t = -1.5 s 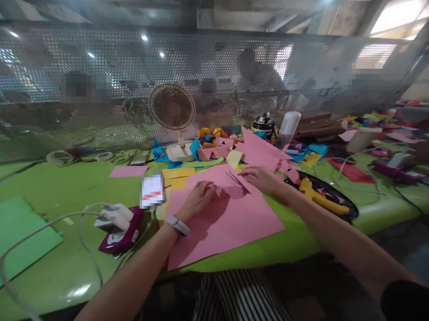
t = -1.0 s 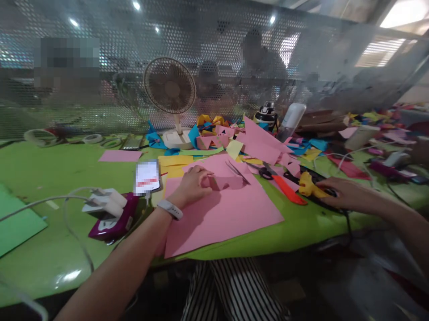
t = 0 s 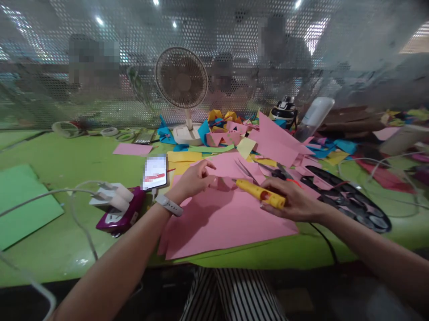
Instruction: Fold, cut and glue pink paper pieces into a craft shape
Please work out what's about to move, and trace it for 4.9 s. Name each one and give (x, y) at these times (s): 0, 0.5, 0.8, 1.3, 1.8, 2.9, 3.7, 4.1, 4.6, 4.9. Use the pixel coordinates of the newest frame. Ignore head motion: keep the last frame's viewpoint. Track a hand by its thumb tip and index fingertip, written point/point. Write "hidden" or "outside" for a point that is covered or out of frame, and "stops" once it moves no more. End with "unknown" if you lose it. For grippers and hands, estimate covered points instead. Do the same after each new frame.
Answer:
yellow hot glue gun: (261, 193) (253, 199) (250, 198) stops
left hand: (214, 179)/(218, 170) (216, 191)/(226, 177) (214, 190)/(225, 177) (215, 190)/(224, 178) (215, 189)/(225, 178) (214, 190)/(224, 179) (214, 191)/(224, 179) (215, 191)/(224, 179) (223, 181)/(222, 185) (220, 180)/(221, 185)
right hand: (265, 208)/(263, 196) (252, 212)/(256, 201) (251, 215)/(255, 201) (248, 214)/(253, 201) (248, 212)/(255, 202) (246, 211)/(253, 202) (246, 211)/(253, 203) (246, 211)/(254, 204) (247, 211)/(253, 203) (247, 211)/(250, 202)

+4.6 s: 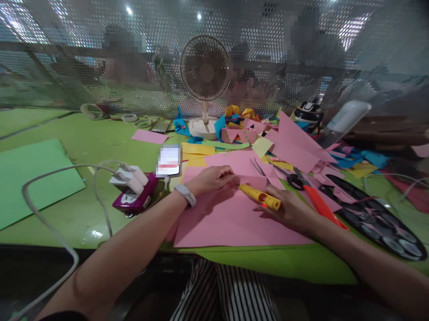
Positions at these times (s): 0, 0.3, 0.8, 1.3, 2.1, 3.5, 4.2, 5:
yellow hot glue gun: (261, 197) (261, 196) (261, 197) (300, 184) (379, 220) stops
metal tweezers: (259, 170) (259, 170) (259, 170) (259, 170) (259, 170) (249, 143) (243, 147) (260, 150)
left hand: (235, 177)/(233, 181) (232, 175)/(232, 181) (233, 174)/(233, 182) (232, 168)/(229, 176) (231, 171)/(226, 178) (233, 177)/(228, 185) stops
right hand: (258, 211)/(265, 204) (258, 211)/(262, 203) (257, 210)/(262, 202) (299, 200)/(299, 185) (279, 181)/(287, 183) (239, 142)/(236, 150) (236, 147)/(234, 151) (253, 145)/(250, 157)

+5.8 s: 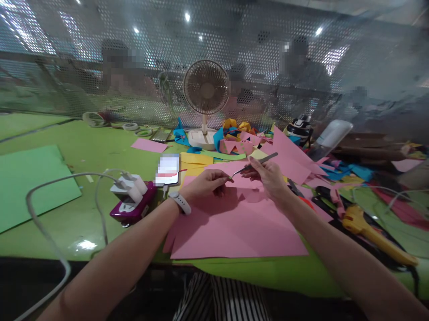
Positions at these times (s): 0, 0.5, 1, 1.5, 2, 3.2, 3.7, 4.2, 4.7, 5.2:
metal tweezers: (256, 163) (257, 164) (257, 165) (258, 165) (258, 166) (261, 176) (260, 178) (259, 179) (259, 179) (272, 167)
left hand: (231, 180)/(232, 185) (229, 180)/(231, 184) (230, 180)/(232, 184) (231, 180)/(233, 184) (225, 198)/(229, 196) (233, 198)/(229, 196) (234, 202)/(230, 198) (235, 202)/(231, 199) stops
right hand: (250, 158)/(245, 168) (252, 159)/(246, 166) (252, 159)/(248, 166) (253, 158)/(248, 166) (253, 160)/(250, 168) (256, 172)/(253, 177) (253, 175)/(251, 180) (253, 175)/(251, 180) (252, 176)/(250, 181) (267, 165)/(259, 167)

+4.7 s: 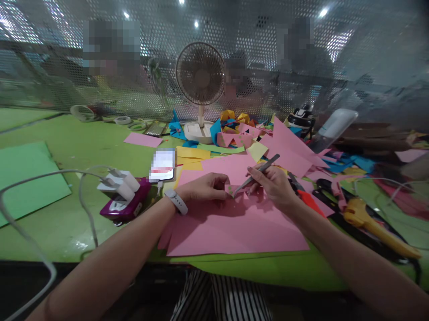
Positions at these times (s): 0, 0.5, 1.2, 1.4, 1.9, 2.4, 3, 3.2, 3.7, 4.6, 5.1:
metal tweezers: (257, 174) (272, 160) (254, 180) (253, 182) (255, 182) (274, 179) (278, 187) (275, 188) (279, 189) (280, 185) (266, 185)
small folded pink paper piece: (239, 193) (240, 193) (235, 190) (233, 191) (233, 190) (235, 188) (235, 188) (235, 188) (235, 187) (233, 184) (231, 190)
left hand: (235, 199)/(228, 195) (235, 199)/(227, 195) (233, 198)/(232, 194) (234, 199)/(230, 198) (233, 198)/(232, 197) (230, 195)/(223, 193) (231, 197)/(220, 195) (231, 193)/(224, 188) (230, 179)/(222, 186) (218, 158)/(216, 167) (209, 150)/(211, 164)
right hand: (250, 170)/(248, 176) (266, 158)/(258, 160) (243, 190)/(237, 180) (241, 192)/(236, 182) (242, 192)/(235, 180) (247, 186)/(242, 172) (249, 187)/(242, 175) (248, 187)/(240, 176) (248, 187)/(240, 175) (248, 185)/(242, 173) (243, 183)/(236, 175)

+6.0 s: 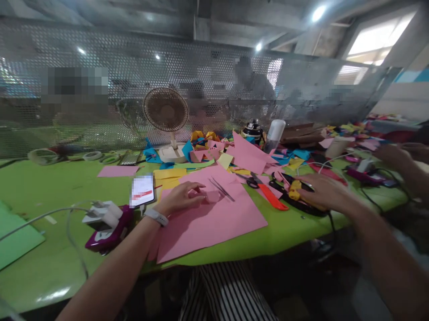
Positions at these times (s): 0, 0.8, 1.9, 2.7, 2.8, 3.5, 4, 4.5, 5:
yellow hot glue gun: (298, 191) (310, 189) (300, 156) (231, 189) (228, 189) stops
left hand: (204, 198)/(206, 188) (201, 194)/(203, 194) (203, 196)/(204, 195) (202, 192)/(202, 196) (195, 182)/(199, 190) (205, 198)/(207, 196) stops
right hand: (296, 190)/(291, 182) (308, 192)/(313, 190) (287, 166)/(288, 165) (230, 200)/(226, 195) (228, 200)/(223, 194) stops

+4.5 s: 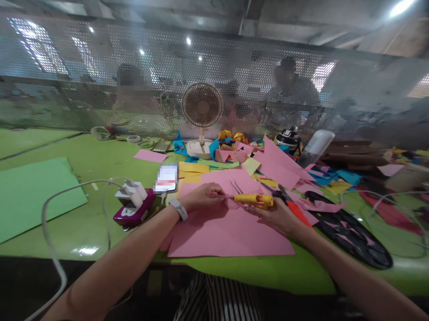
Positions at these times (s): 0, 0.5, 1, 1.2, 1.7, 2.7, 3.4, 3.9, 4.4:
yellow hot glue gun: (255, 200) (254, 200) (254, 200) (254, 201) (251, 206) (342, 224) (348, 230) stops
metal tweezers: (237, 188) (237, 188) (237, 188) (237, 188) (237, 188) (237, 188) (246, 191) (240, 172) (241, 161)
left hand: (227, 198)/(226, 200) (227, 199)/(226, 200) (227, 200)/(226, 200) (227, 200)/(227, 200) (228, 199)/(227, 201) (221, 198)/(222, 198) (221, 201)/(223, 200) stops
right hand: (250, 209)/(246, 204) (249, 209)/(246, 203) (248, 209)/(246, 203) (249, 209)/(246, 202) (252, 216)/(258, 214) (352, 227)/(353, 220) (251, 193)/(253, 193) (241, 159)/(242, 166) (233, 160)/(233, 165)

